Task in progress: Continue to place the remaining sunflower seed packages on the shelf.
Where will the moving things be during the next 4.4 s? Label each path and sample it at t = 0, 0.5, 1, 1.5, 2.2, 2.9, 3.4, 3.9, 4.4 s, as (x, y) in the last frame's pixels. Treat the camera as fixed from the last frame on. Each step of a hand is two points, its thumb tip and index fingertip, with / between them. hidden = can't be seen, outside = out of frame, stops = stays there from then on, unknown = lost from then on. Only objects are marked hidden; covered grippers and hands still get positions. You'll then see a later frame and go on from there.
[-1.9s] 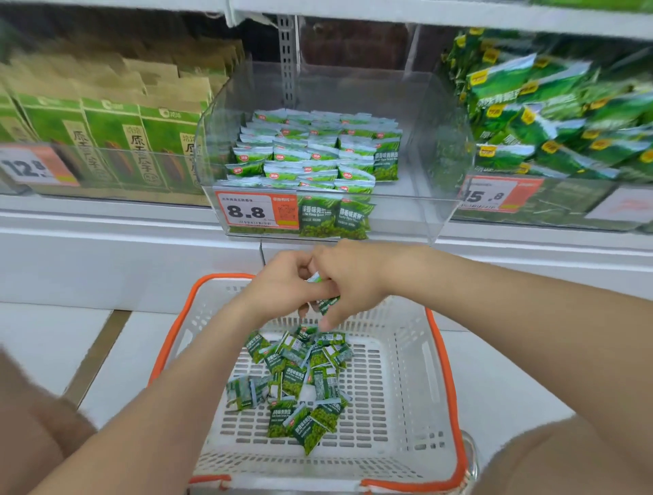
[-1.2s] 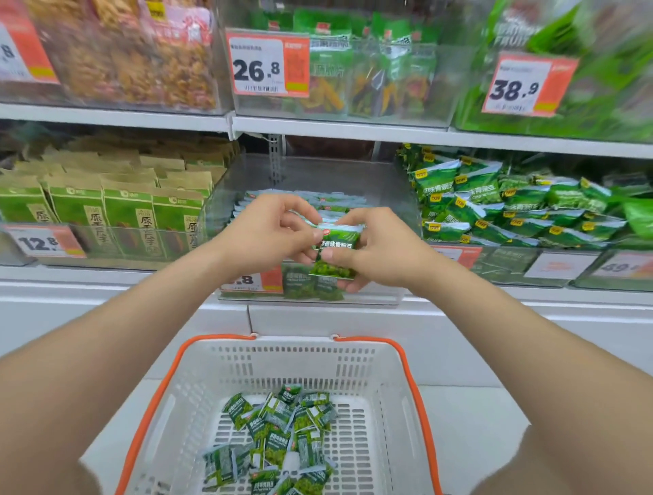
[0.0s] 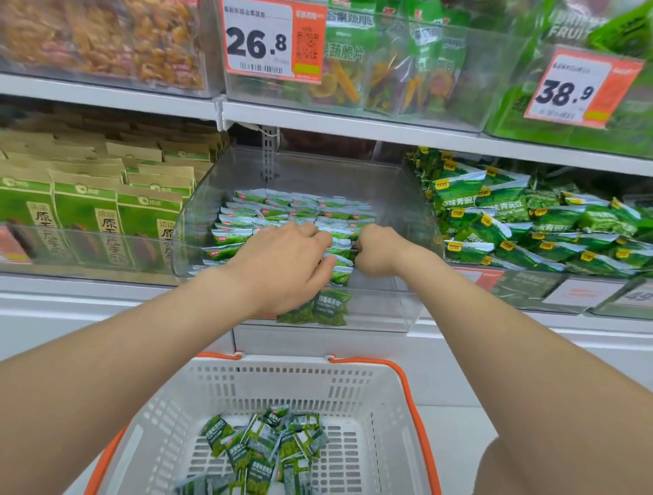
small green snack packet: outside outside outside outside outside (368, 412) (366, 287) (369, 248) (358, 247)
left hand: (334, 258)/(319, 252) (326, 398)/(297, 399) outside outside outside (353, 398)/(369, 395) (338, 298)/(336, 295) (337, 277)/(315, 297) (335, 278)/(312, 302)
right hand: (368, 256)/(372, 255) (339, 351)/(351, 352) (344, 457)/(357, 466) (336, 447)/(349, 456) (333, 450)/(341, 452) (379, 430)/(393, 405) (366, 284)/(372, 273) (377, 251)/(388, 233) (367, 251)/(385, 226)

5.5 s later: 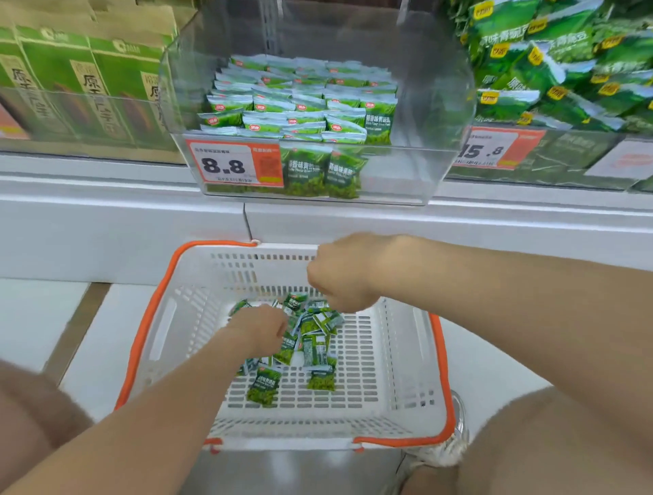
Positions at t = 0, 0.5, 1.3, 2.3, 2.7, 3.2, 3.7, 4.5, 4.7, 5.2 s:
small green snack packet: hidden hidden (351, 280) (387, 126) (380, 121) (373, 130) (376, 133) (380, 138) stops
small green snack packet: (264, 386) (264, 386) (264, 386) (264, 386) (264, 386) (264, 386) (264, 386) (264, 386) (264, 386) (265, 401)
left hand: (274, 331)/(275, 334) (264, 369)/(269, 350) (338, 282)/(355, 248) (349, 126)/(339, 128) (347, 150)/(340, 153) (345, 153)/(337, 154) (322, 162)/(326, 155) (252, 389)/(286, 366) (259, 392)/(273, 373) (268, 395)/(265, 383)
right hand: (332, 282)/(340, 283) (316, 281)/(320, 281) (349, 288)/(363, 267) (376, 137)/(383, 129) (396, 126)/(400, 101) (385, 126)/(400, 91) (389, 91)/(367, 102) (330, 316)/(334, 322) (326, 314)/(327, 318) (329, 311)/(329, 316)

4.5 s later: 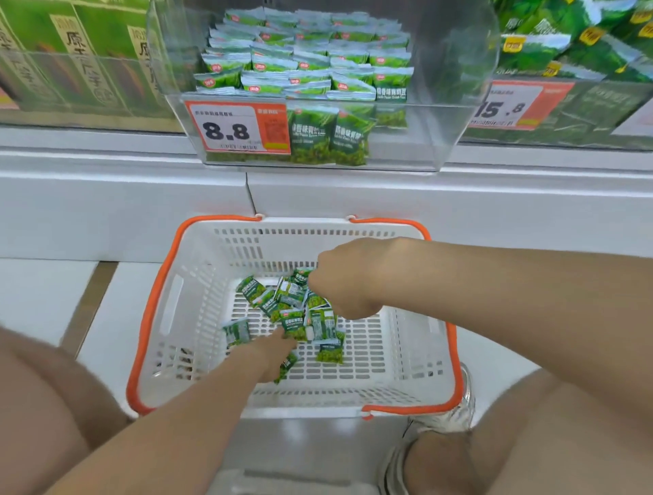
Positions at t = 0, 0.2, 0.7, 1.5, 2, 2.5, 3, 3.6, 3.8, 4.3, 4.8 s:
small green snack packet: (286, 364) (286, 364) (277, 371) (392, 217) (416, 11) (391, 77) (386, 83) (387, 91) stops
left hand: (264, 359)/(296, 338) (270, 362)/(283, 345) (279, 365)/(276, 354) (398, 226)/(367, 192) (363, 79)/(349, 76) (358, 105)/(340, 126) (357, 113)/(338, 130) (327, 118)/(331, 104) (328, 204)/(319, 202) (239, 342)/(250, 320) (254, 344)/(261, 333)
right hand: (340, 286)/(344, 292) (336, 285)/(338, 288) (339, 281)/(339, 287) (394, 186)/(400, 194) (407, 5)/(407, 27) (411, 83)/(414, 78) (388, 96)/(407, 73) (375, 47)/(377, 59) (359, 198)/(370, 201) (318, 283)/(319, 288) (307, 259)/(309, 260)

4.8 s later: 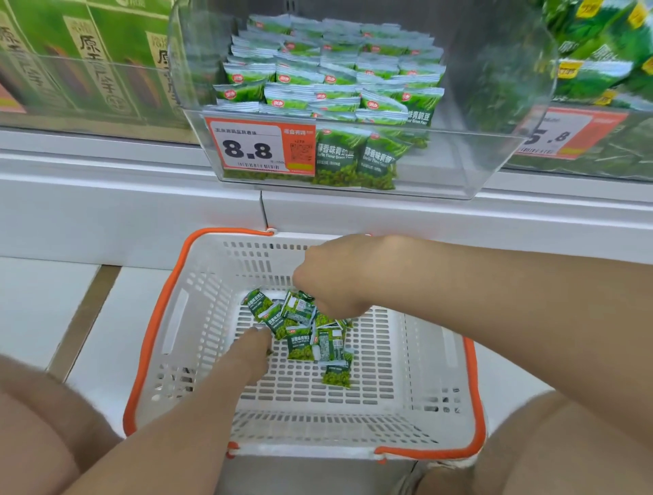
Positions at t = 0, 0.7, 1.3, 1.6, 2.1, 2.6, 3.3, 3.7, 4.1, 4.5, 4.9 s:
small green snack packet: hidden (389, 230) outside (437, 43) (428, 107) (422, 116) hidden hidden hidden hidden (415, 123)
small green snack packet: (380, 160) (380, 160) (380, 160) (380, 160) (380, 160) (380, 160) (377, 146) (378, 158) (377, 162) (369, 160) (373, 158)
left hand: (258, 362)/(266, 350) (377, 271)/(386, 228) (396, 21)/outside (380, 36)/(387, 20) (406, 94)/(370, 120) (361, 93)/(377, 111) (377, 147)/(354, 129) (347, 160)/(346, 115) (348, 164)/(326, 108) (346, 132)/(333, 87) (350, 209)/(322, 205)
right hand: (324, 286)/(326, 288) (374, 232)/(383, 211) (420, 28)/(412, 45) (416, 55)/(431, 54) (437, 121)/(438, 100) (418, 124)/(447, 81) (388, 115)/(399, 134) (407, 137)/(410, 140) (382, 173)/(385, 102) (359, 117)/(389, 91) (393, 227)/(407, 241)

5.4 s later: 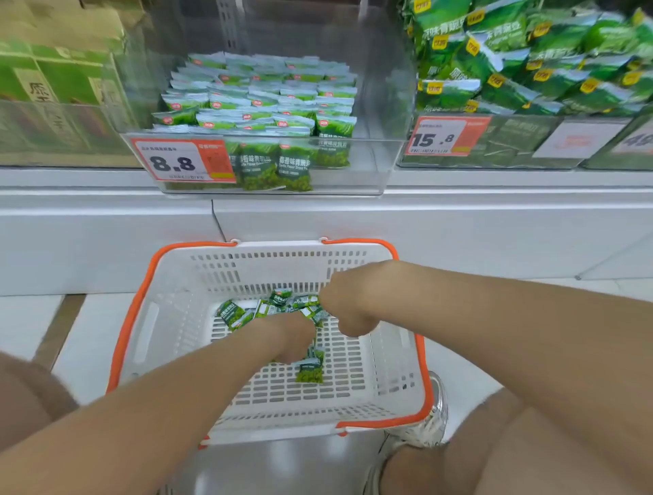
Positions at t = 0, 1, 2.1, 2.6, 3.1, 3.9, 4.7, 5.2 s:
small green snack packet: (308, 320) (334, 284) (333, 134) (331, 146) (332, 144) (332, 144) (332, 144) hidden
small green snack packet: (309, 369) (309, 369) (309, 369) (309, 369) (309, 369) hidden (319, 223) (332, 146)
left hand: (293, 340)/(288, 348) (344, 297)/(344, 276) (284, 170)/(290, 141) (284, 170)/(290, 141) (308, 304)/(313, 304) (310, 368)/(311, 366) (309, 196)/(320, 213) (319, 163)/(307, 146)
right hand: (346, 308)/(351, 312) (345, 278)/(352, 262) (340, 132)/(351, 110) (323, 123)/(356, 96) (331, 299)/(343, 295) (329, 300)/(333, 302) (327, 219)/(324, 203) (329, 152)/(332, 130)

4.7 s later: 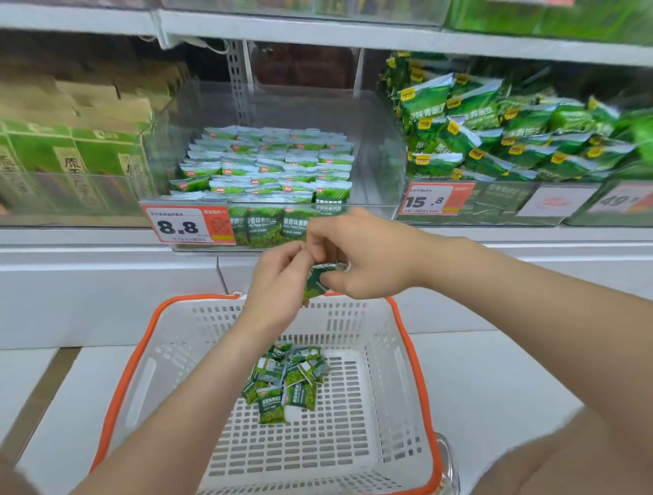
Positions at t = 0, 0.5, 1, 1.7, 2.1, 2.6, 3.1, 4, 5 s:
small green snack packet: (320, 280) (332, 210) (332, 183) (327, 216) (327, 216) (327, 216) (327, 216) hidden hidden
small green snack packet: (270, 405) (270, 405) (270, 405) (270, 405) (270, 405) (284, 384) (295, 367) (321, 203) (328, 226)
left hand: (310, 252)/(320, 267) (320, 223)/(309, 208) (285, 217)/(295, 195) (277, 217)/(287, 196) (289, 338)/(282, 343) (259, 416)/(271, 379) (292, 386)/(283, 368) (333, 238)/(316, 175) (302, 236)/(298, 215)
right hand: (327, 275)/(325, 260) (329, 214)/(332, 193) (336, 173)/(334, 157) (326, 164)/(331, 164) (319, 327)/(326, 335) (307, 332)/(311, 334) (312, 309)/(313, 311) (324, 193)/(320, 193) (331, 217)/(331, 209)

